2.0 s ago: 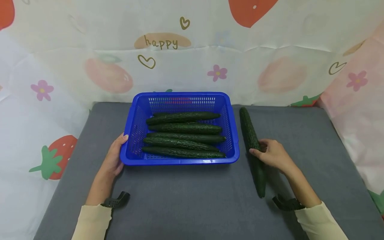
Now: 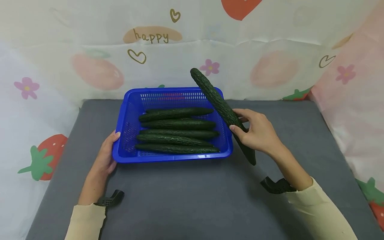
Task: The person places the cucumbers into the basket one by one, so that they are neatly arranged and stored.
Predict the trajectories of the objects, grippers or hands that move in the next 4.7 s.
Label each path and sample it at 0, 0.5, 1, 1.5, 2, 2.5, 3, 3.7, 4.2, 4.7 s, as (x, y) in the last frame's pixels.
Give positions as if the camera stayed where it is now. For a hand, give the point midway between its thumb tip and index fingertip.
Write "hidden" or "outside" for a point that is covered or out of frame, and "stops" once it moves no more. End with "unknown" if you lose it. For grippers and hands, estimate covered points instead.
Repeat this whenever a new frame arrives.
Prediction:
long dark green cucumber: (226, 114) (211, 111) (195, 112) (188, 111) (184, 114) (175, 133) stops
right hand: (226, 119) (212, 115) (194, 114) (186, 113) (183, 115) (179, 116) (188, 115) (204, 117) (209, 120) (217, 121)

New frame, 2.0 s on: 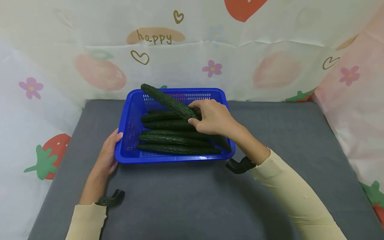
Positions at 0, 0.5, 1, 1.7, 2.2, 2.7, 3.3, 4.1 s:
long dark green cucumber: (187, 115) (178, 134) stops
right hand: (185, 115) (181, 117) (190, 116) (206, 118) (211, 121) (219, 122) (226, 122) (240, 125)

